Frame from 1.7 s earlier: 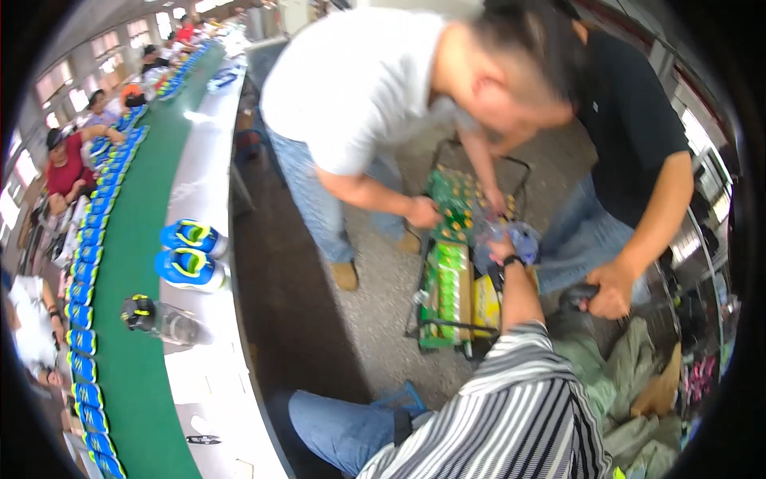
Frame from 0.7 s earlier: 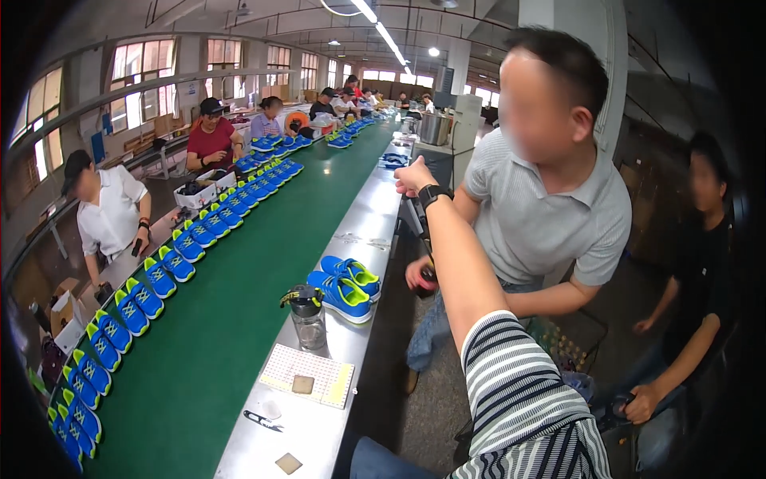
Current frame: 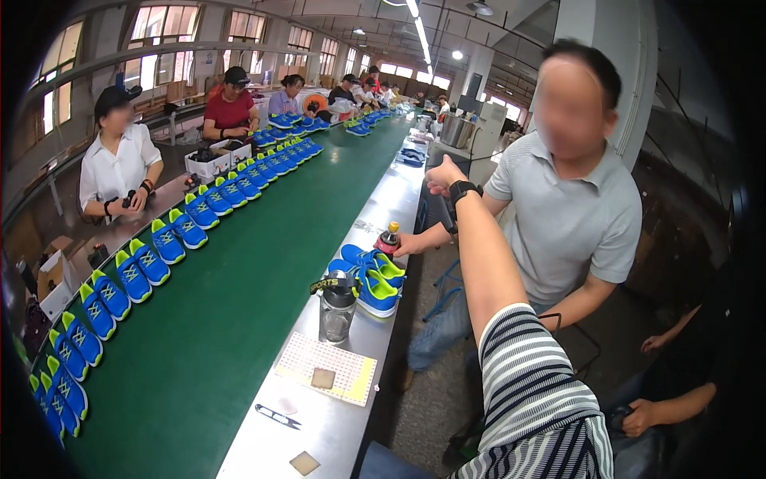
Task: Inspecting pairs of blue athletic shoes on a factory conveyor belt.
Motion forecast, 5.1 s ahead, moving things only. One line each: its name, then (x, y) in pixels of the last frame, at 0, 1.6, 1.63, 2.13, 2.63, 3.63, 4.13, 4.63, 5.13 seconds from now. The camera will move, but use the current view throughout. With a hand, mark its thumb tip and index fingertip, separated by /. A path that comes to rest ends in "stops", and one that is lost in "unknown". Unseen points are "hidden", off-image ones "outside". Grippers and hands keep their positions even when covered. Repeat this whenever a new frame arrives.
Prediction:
right hand: (426, 176)/(448, 155) (549, 390)/(560, 383) (553, 390)/(563, 384) (569, 375)/(577, 368) (522, 408)/(521, 405) outside outside outside outside

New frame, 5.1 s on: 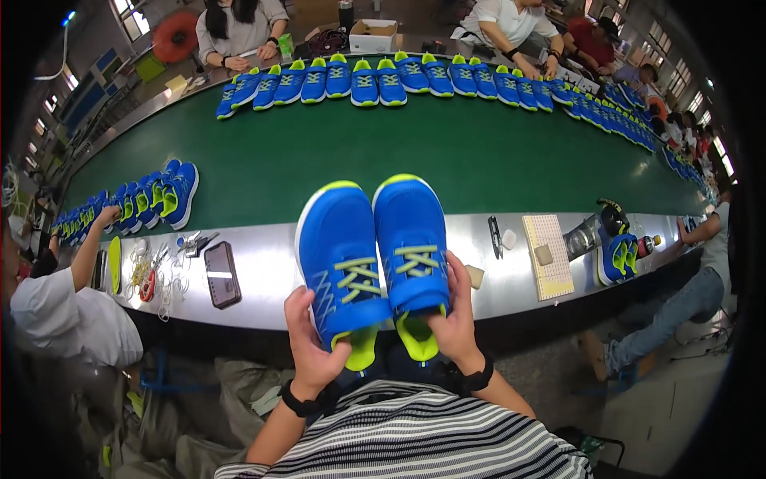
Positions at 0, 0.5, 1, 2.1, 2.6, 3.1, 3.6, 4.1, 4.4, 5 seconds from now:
blue athletic shoe: (341, 273) (340, 275) (311, 303) (223, 100) stops
blue athletic shoe: (413, 263) (390, 266) (261, 242) (211, 113) stops
blue athletic shoe: hidden hidden (159, 176) (172, 185) (207, 197) (319, 293) (303, 280) (296, 262) (307, 276) (323, 300)
blue athletic shoe: hidden hidden (175, 178) (192, 193) (236, 214) (368, 280) (374, 271) (345, 249) (349, 261) (327, 244)
left hand: (347, 338)/(313, 292) (338, 311)/(348, 291) (279, 295)/(277, 279) (182, 212)/(173, 203) (235, 239)/(231, 228) (308, 334)/(305, 301) (296, 328)/(295, 292) (294, 291)/(283, 257) (298, 300)/(288, 273) (316, 265)/(311, 252)
right hand: (416, 311)/(444, 252) (395, 297)/(403, 265) (409, 315)/(413, 301) (391, 314)/(395, 303) (364, 312)/(372, 283) (387, 319)/(396, 282) (385, 325)/(382, 287) (367, 285)/(388, 238) (367, 295)/(380, 253) (345, 307)/(350, 274)

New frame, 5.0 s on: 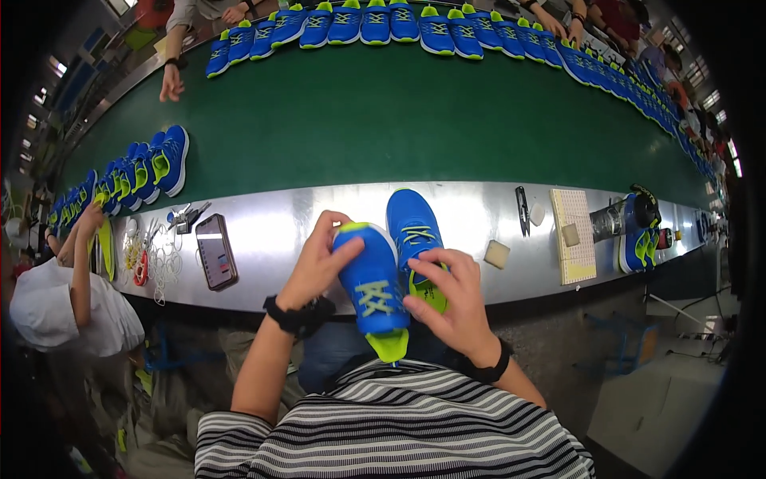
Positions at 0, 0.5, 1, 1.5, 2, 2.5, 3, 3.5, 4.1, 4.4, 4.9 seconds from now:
blue athletic shoe: (373, 287) (366, 338) (365, 344) (372, 346) (376, 343) (372, 328) (369, 263) (353, 261) (205, 139) (221, 61) (221, 61)
blue athletic shoe: (416, 243) (416, 243) (416, 243) (416, 243) (416, 243) (416, 243) (416, 243) (389, 230) (166, 158) (199, 62) (199, 62)
blue athletic shoe: hidden hidden hidden hidden hidden hidden hidden (145, 165) (145, 165) (145, 165) (162, 162)
left hand: (361, 244)/(352, 227) (347, 326)/(330, 275) (353, 336)/(334, 285) (368, 337)/(349, 291) (379, 320)/(349, 290) (361, 305)/(339, 271) (351, 304)/(369, 282) (382, 278)/(389, 271) (164, 117)/(152, 127) (120, 54)/(120, 50) (170, 191)/(140, 170)
right hand: (404, 300)/(412, 261) (385, 320)/(375, 308) (383, 330)/(379, 316) (399, 322)/(396, 309) (402, 321)/(394, 301) (458, 295)/(459, 285) (483, 227)/(497, 200) (455, 268)/(453, 246) (404, 294)/(406, 273) (401, 293)/(402, 273) (396, 290)/(397, 271)

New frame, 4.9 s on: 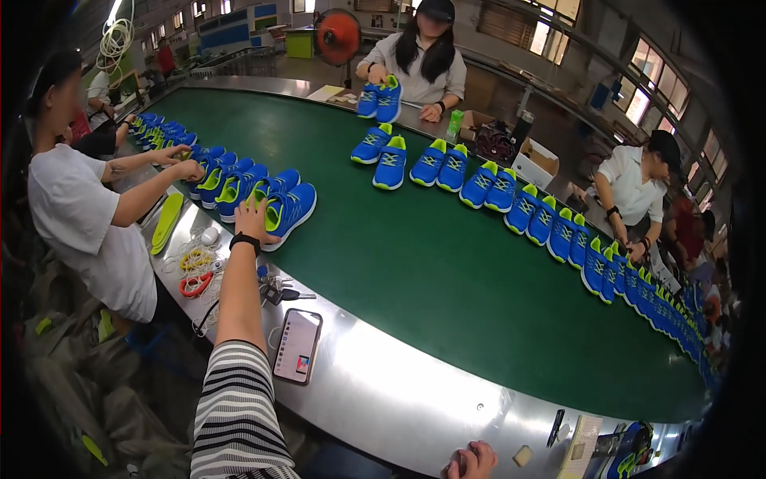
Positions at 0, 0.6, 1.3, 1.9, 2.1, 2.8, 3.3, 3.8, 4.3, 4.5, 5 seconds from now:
blue athletic shoe: (270, 198) (339, 235) (403, 410) (409, 407) (403, 390) (414, 392) (376, 432) (288, 163) (336, 133) stops
blue athletic shoe: (291, 214) (379, 294) (462, 436) (494, 429) (479, 424) (458, 406) (394, 397) (242, 160) (314, 125) stops
left hand: (275, 242)/(260, 195) (359, 328)/(348, 263) (390, 457)/(406, 425) (402, 461)/(397, 447) (411, 456)/(395, 400) (422, 454)/(434, 449) (369, 437)/(378, 428) (291, 98)/(266, 101) (260, 165)/(254, 155) (256, 213)/(240, 181) (268, 215)/(256, 180)
right hand: (453, 464)/(463, 451) (448, 455)/(461, 440) (463, 469)/(471, 443) (466, 475)/(506, 459) (477, 468)/(509, 427) (467, 432)/(476, 411) (450, 457)/(460, 446) (428, 456)/(440, 444) (425, 453)/(436, 443) (423, 450)/(434, 440) (412, 448)/(426, 440)

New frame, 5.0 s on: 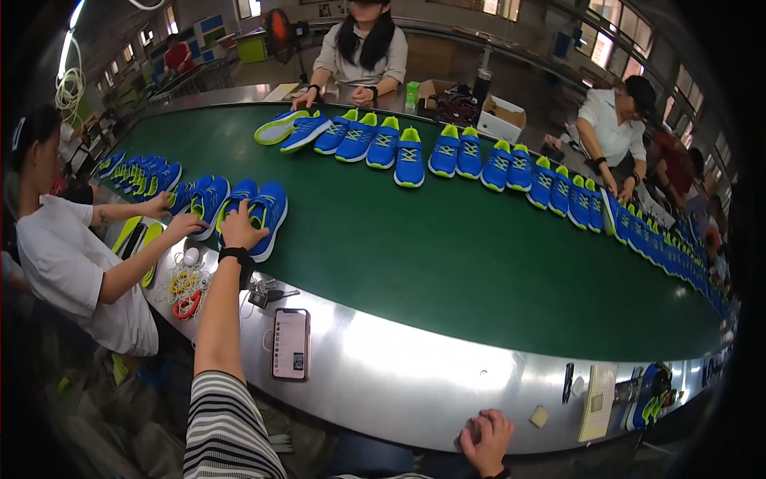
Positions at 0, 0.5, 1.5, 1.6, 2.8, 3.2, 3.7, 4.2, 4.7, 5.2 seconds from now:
blue athletic shoe: (237, 213) (423, 397) (433, 393) (434, 393) (421, 397) (435, 394) (435, 394) (405, 377) (297, 376) (304, 127)
blue athletic shoe: (267, 220) (466, 390) (488, 384) (488, 384) (443, 371) (465, 356) (497, 350) (451, 364) (255, 313) (281, 129)
left hand: (265, 233)/(245, 199) (405, 430)/(383, 385) (403, 442)/(406, 415) (406, 444)/(406, 414) (411, 437)/(409, 411) (463, 460)/(460, 413) (468, 465)/(478, 421) (436, 416)/(453, 413) (248, 391)/(237, 372) (239, 18)/(223, 15)
right hand: (464, 432)/(475, 422) (465, 426)/(490, 403) (495, 447)/(530, 424) (495, 448)/(533, 423) (476, 414)/(483, 387) (513, 426)/(516, 390) (503, 461)/(523, 396) (441, 448)/(476, 395) (450, 426)/(463, 411) (445, 421)/(458, 406)

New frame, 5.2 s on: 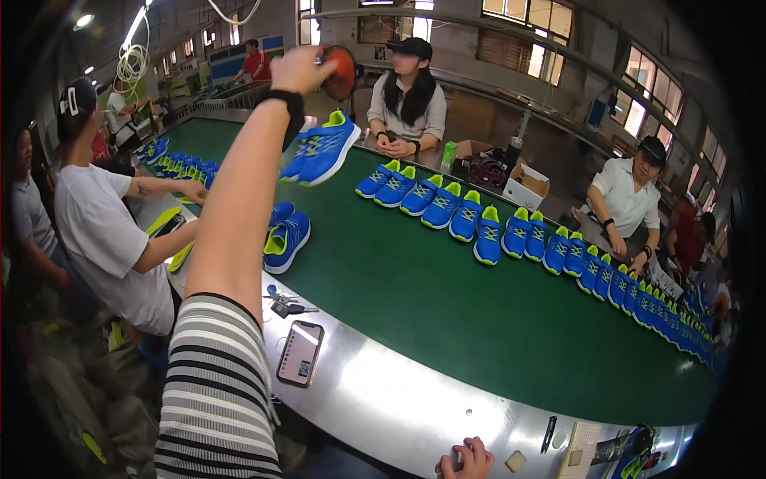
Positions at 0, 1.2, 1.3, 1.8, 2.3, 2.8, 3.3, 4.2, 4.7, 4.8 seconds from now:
blue athletic shoe: (276, 223) (282, 229) (297, 235) (404, 416) (397, 410) (406, 401) (391, 400) (300, 363) (323, 163) (323, 163)
blue athletic shoe: (287, 242) (306, 244) (322, 251) (443, 425) (453, 429) (460, 420) (431, 410) (286, 305) (306, 162) (306, 162)
left hand: (336, 68)/(319, 58) (308, 248)/(291, 222) (324, 256)/(306, 223) (382, 438)/(382, 413) (367, 434)/(383, 415) (383, 444)/(374, 391) (379, 426)/(369, 400) (281, 332)/(276, 321) (321, 116)/(322, 101) (335, 240)/(340, 231)
right hand: (445, 458)/(460, 446) (426, 452)/(443, 440) (426, 450)/(439, 442) (438, 461)/(465, 437) (436, 474)/(460, 436) (447, 465)/(493, 427) (433, 430)/(461, 409) (401, 454)/(420, 434) (400, 451)/(417, 434) (407, 450)/(425, 431)

